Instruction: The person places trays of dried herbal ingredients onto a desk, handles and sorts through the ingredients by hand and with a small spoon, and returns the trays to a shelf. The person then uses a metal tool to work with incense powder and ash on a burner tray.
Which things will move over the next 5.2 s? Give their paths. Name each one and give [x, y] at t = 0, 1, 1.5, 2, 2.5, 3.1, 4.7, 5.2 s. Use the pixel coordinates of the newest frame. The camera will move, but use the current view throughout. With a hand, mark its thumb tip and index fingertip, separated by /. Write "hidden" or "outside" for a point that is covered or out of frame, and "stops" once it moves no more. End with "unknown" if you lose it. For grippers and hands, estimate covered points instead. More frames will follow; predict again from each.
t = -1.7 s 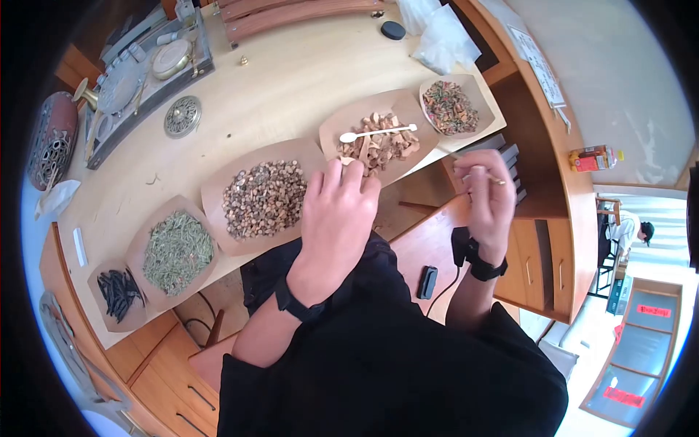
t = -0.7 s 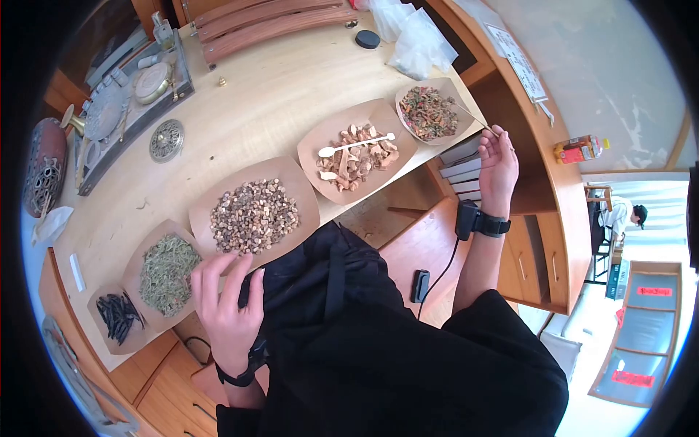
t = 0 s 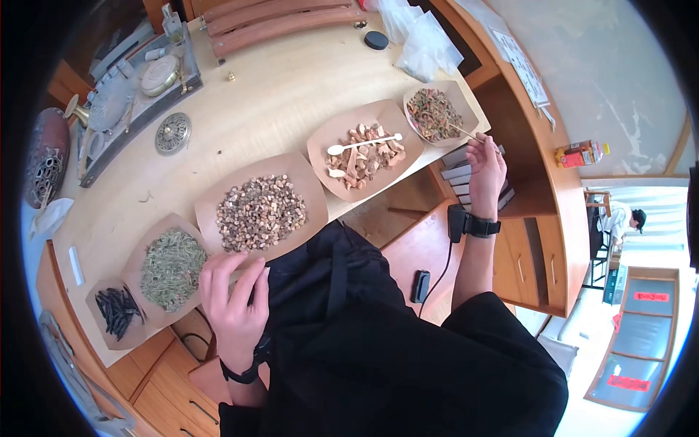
long thin brass spoon: [465, 132] [482, 123] [467, 129] [466, 134] [480, 125] [469, 136] [465, 133] [477, 124]
right hand: [491, 139]/[478, 134] [503, 134]/[490, 127] [491, 136]/[478, 131] [492, 141]/[479, 136] [504, 137]/[493, 130] [489, 144]/[474, 138] [492, 139]/[477, 135] [496, 135]/[486, 127]

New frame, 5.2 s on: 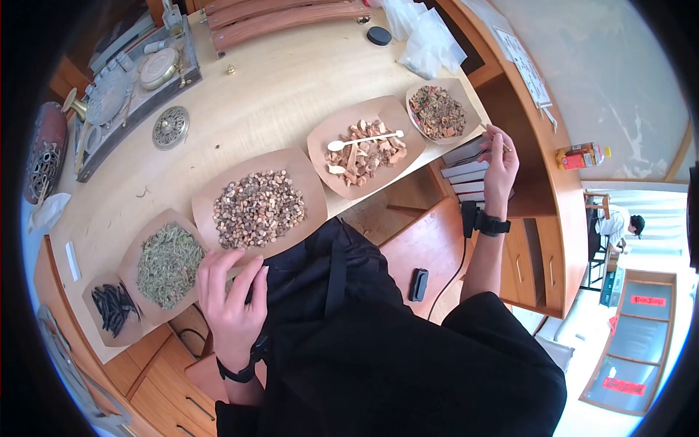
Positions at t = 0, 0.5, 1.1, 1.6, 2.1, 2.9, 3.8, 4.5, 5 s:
long thin brass spoon: [479, 123] [469, 135] [484, 121] [467, 128] [466, 130] [472, 124] [471, 128] [473, 126] [478, 129]
right hand: [499, 135]/[489, 126] [489, 145]/[475, 138] [507, 133]/[497, 125] [484, 139]/[473, 131] [485, 138]/[473, 133] [500, 134]/[487, 128] [490, 139]/[479, 130] [491, 135]/[479, 127] [501, 142]/[488, 136]

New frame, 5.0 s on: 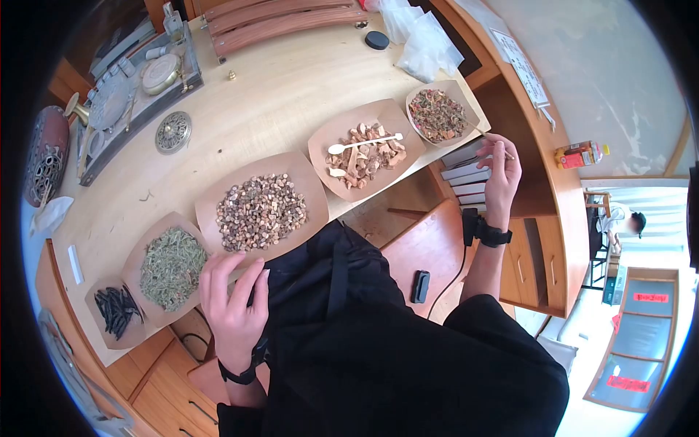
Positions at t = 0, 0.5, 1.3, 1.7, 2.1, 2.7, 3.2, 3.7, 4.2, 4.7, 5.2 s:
long thin brass spoon: [476, 130] [481, 123] [473, 128] [472, 136] [474, 131] [259, 252] [194, 292] [212, 288] [193, 291] [190, 293] [244, 252]
left hand: [258, 272]/[256, 263] [260, 273]/[257, 263] [260, 273]/[257, 263] [260, 273]/[257, 263] [252, 282]/[245, 274] [208, 300]/[190, 294] [191, 309]/[178, 298] [191, 308]/[180, 306] [194, 313]/[175, 316] [192, 294]/[143, 272] [186, 280]/[159, 252]
right hand: [499, 142]/[486, 137] [499, 132]/[487, 125] [490, 140]/[481, 133] [489, 148]/[478, 140] [504, 151]/[492, 141] [304, 254]/[287, 254] [213, 303]/[194, 295] [221, 293]/[211, 291] [211, 298]/[198, 296] [203, 303]/[191, 299] [269, 256]/[256, 257]

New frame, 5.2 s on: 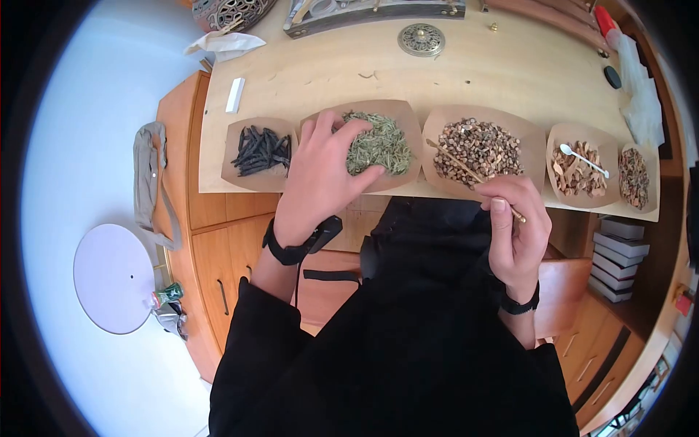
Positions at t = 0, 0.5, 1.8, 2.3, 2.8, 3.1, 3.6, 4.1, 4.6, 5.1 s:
long thin brass spoon: [473, 177] [491, 184] [483, 183] [483, 185] [483, 186] [483, 187] stops
bunch of dried green herbs: [371, 144] [368, 144] [367, 149] [343, 143] [374, 150] [374, 150] [382, 156] stops
left hand: [375, 166]/[365, 126] [367, 156]/[372, 134] [353, 171]/[381, 135] [352, 155]/[357, 136] [381, 174]/[393, 143] [370, 162]/[383, 149] [384, 171]/[403, 144] [375, 154]/[390, 142] [388, 159]/[402, 140] [391, 158]/[398, 148]
right hand: [492, 196]/[483, 189] [503, 201]/[496, 193] [497, 200]/[490, 191] [497, 202]/[490, 194] [497, 203]/[490, 196] [498, 204]/[491, 197] [495, 205]/[490, 198] [497, 206]/[493, 199] stops

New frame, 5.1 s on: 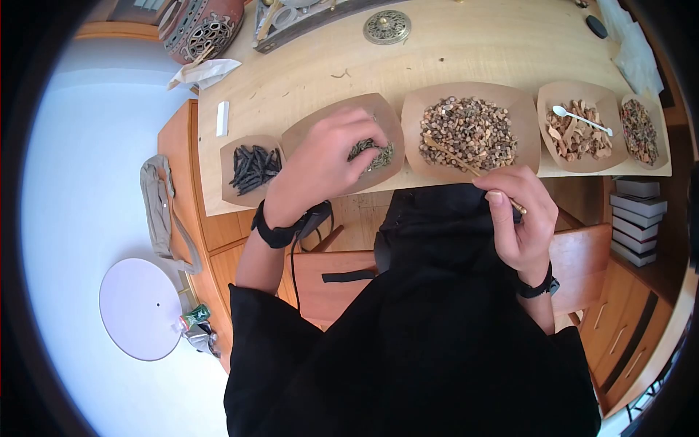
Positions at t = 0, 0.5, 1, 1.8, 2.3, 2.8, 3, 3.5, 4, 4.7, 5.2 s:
bunch of dried green herbs: [369, 152] [353, 150] [350, 151] [347, 150] [339, 154] [325, 148] [340, 154] [349, 149] [326, 142] [317, 134] [299, 131]
left hand: [373, 153]/[377, 143] [338, 162]/[349, 138] [340, 170]/[351, 139] [328, 159]/[333, 131] [327, 169]/[342, 135] [324, 159]/[328, 132] [342, 173]/[348, 135] [341, 161]/[353, 132] [332, 153]/[337, 132] [315, 140]/[327, 115] [298, 139]/[303, 116]

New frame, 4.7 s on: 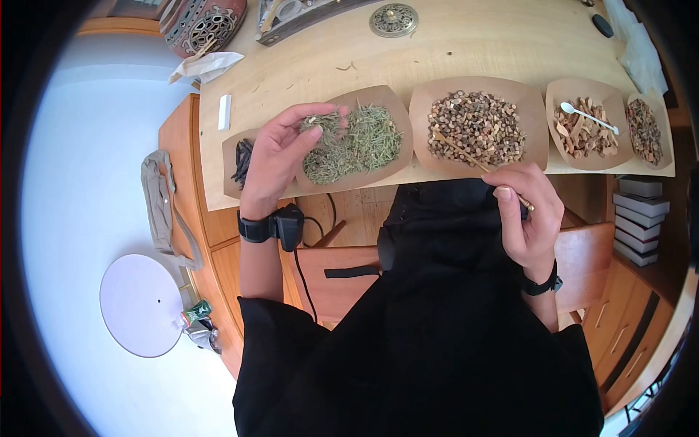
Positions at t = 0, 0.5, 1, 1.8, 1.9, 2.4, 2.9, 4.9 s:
bunch of dried green herbs: [323, 127] [305, 123] [304, 119] [326, 135] [348, 146] [368, 140] [361, 142] [353, 149]
left hand: [321, 132]/[333, 108] [304, 132]/[309, 107] [299, 129]/[304, 104] [304, 137]/[323, 108] [320, 139]/[336, 112] [382, 159]/[386, 118] [358, 154]/[370, 133] [339, 172]/[347, 137]

